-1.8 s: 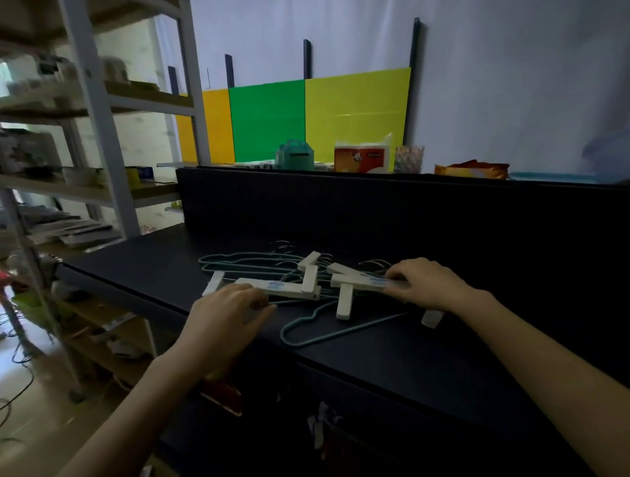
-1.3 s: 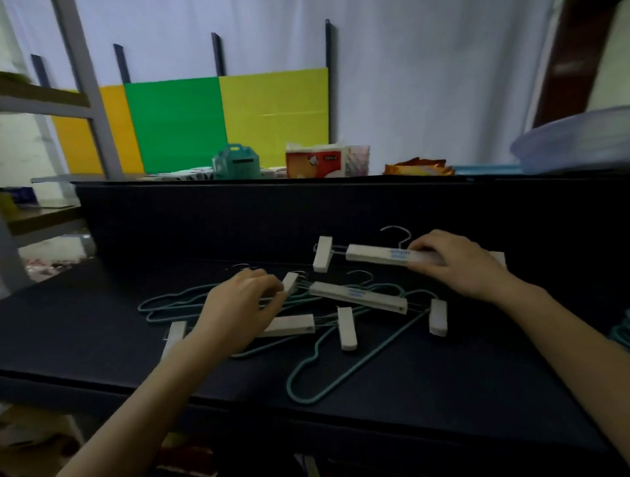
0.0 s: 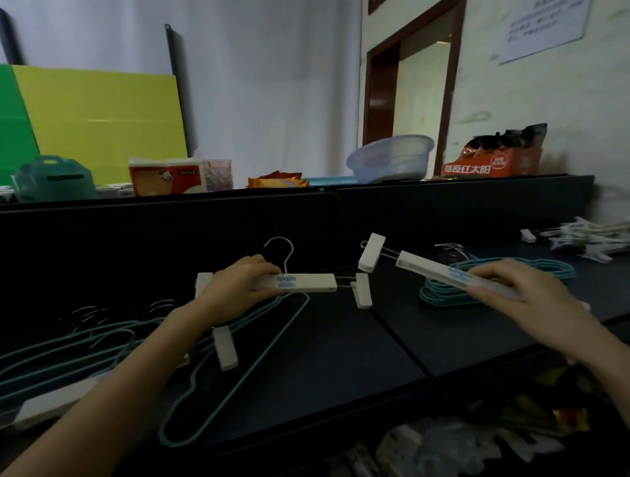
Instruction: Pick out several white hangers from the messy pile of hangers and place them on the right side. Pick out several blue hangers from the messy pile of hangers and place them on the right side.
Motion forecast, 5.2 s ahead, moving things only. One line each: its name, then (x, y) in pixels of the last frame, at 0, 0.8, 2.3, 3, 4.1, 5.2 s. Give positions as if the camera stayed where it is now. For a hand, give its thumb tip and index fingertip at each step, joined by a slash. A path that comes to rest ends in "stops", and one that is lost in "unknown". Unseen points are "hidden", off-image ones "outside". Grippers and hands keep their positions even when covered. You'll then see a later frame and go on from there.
white clip hanger: (458, 276) outside outside outside hidden hidden
white clip hanger: (288, 282) (567, 264) outside outside stops
left hand: (283, 284)/(282, 265) (570, 266)/(554, 250) outside outside outside/(610, 385) outside
right hand: (466, 288)/(461, 276) outside outside outside outside (214, 374)/(196, 359)

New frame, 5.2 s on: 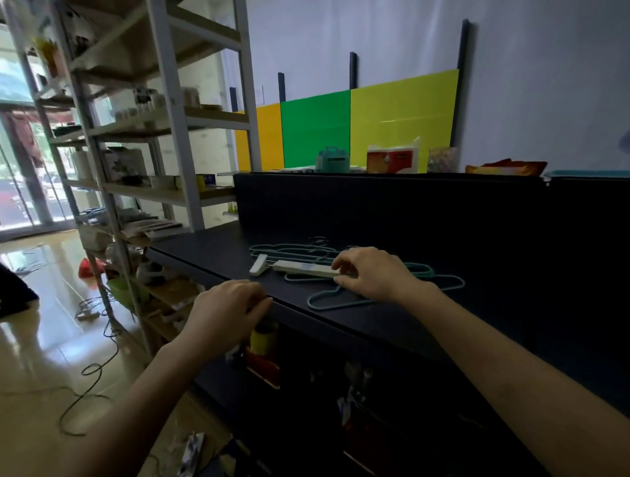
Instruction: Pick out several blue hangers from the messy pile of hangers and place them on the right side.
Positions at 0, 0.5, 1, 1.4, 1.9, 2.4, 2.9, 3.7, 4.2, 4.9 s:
white clip hanger: (307, 268) (305, 267) (344, 221) (372, 244) (417, 253) outside hidden hidden hidden hidden
blue hanger: (290, 250) (290, 250) (290, 250) (292, 243) (320, 226) (518, 300) outside outside hidden hidden
left hand: (274, 293)/(269, 295) (249, 254)/(248, 258) (274, 243)/(275, 229) (282, 250)/(296, 239) (315, 241)/(336, 217) (503, 323)/(522, 271) outside outside outside outside
right hand: (331, 273)/(330, 264) (310, 273)/(319, 267) (348, 228)/(359, 225) (379, 255)/(388, 251) (424, 270)/(438, 260) outside unknown

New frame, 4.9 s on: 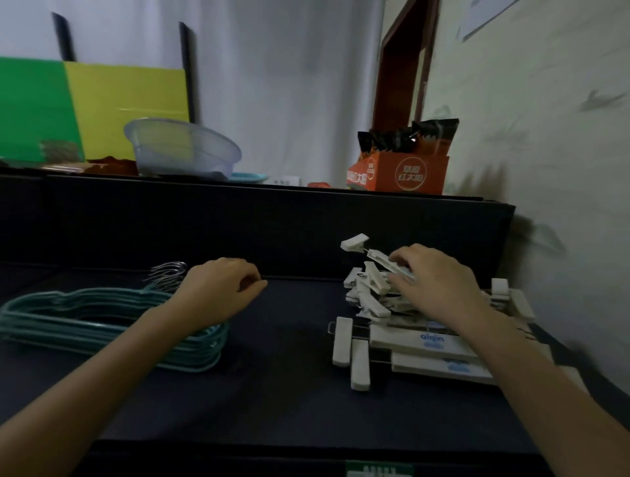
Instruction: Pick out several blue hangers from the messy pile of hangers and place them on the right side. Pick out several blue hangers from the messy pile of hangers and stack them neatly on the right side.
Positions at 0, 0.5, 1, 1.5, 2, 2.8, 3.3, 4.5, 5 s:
blue hanger: outside outside outside outside outside outside outside outside (98, 328)
left hand: (270, 274)/(264, 275) (49, 310)/(50, 303) outside outside outside outside outside outside outside
right hand: (382, 265)/(384, 249) (166, 296)/(169, 277) outside outside outside outside outside outside outside

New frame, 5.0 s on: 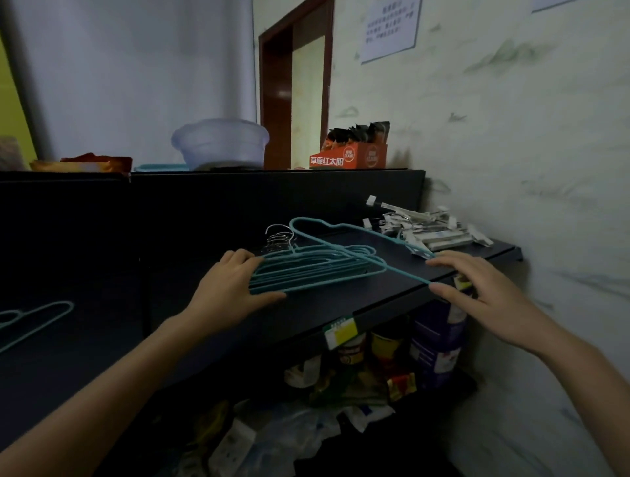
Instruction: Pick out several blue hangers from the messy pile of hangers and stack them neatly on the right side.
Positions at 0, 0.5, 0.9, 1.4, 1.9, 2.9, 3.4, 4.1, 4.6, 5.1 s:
blue hanger: (374, 249) (350, 221) (314, 234) (296, 254) hidden hidden hidden hidden hidden hidden
blue hanger: outside outside outside outside outside outside outside outside (93, 259) (283, 248)
blue hanger: (30, 325) (30, 325) (30, 325) (30, 325) (30, 325) (30, 325) outside outside (170, 296) (382, 236)
left hand: (287, 289)/(267, 247) (291, 269)/(272, 244) (273, 264)/(255, 249) (195, 292)/(190, 286) (134, 328)/(123, 318) outside outside outside (62, 290)/(26, 254) (279, 259)/(250, 232)
right hand: (433, 286)/(421, 261) (393, 242)/(382, 228) (350, 244)/(336, 231) (328, 256)/(307, 239) (267, 269)/(246, 261) (14, 352)/(10, 312) outside outside (228, 309)/(227, 263) (412, 245)/(404, 228)

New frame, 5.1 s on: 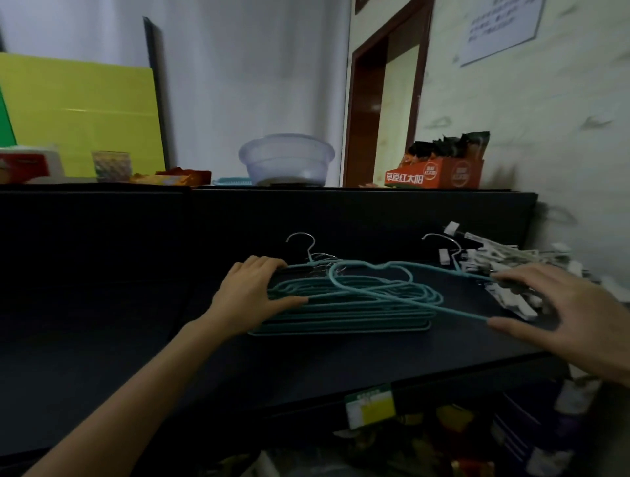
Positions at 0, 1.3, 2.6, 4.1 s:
blue hanger: (443, 292) (337, 296) hidden hidden
stack of blue hangers: (343, 308) (343, 308) (329, 311) (328, 311)
left hand: (307, 297)/(287, 259) (270, 298)/(271, 299) (270, 301)/(264, 296) (230, 264)/(275, 285)
right hand: (488, 315)/(483, 282) (403, 287)/(394, 277) (406, 298)/(413, 296) (440, 268)/(404, 277)

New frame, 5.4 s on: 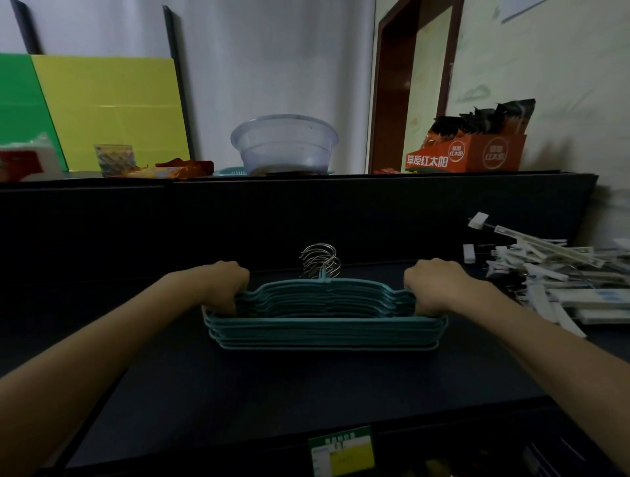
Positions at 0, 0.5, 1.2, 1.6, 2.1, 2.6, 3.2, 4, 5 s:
stack of blue hangers: (325, 317) (324, 315) (328, 317) (328, 316) (329, 316) (330, 318) (330, 317) (327, 316) (265, 319)
left hand: (238, 307)/(232, 301) (249, 314)/(247, 307) (251, 313)/(248, 305) (249, 312)/(245, 308) (245, 311)/(238, 315) (215, 266)/(255, 294) (228, 278)/(253, 289) (254, 285)/(263, 288) (162, 291)/(184, 299)
right hand: (416, 298)/(421, 295) (415, 303)/(418, 303) (418, 308)/(423, 308) (412, 316)/(424, 309) (411, 316)/(415, 310) (423, 290)/(405, 285) (431, 271)/(392, 292) (407, 291)/(401, 300) (368, 277)/(343, 295)

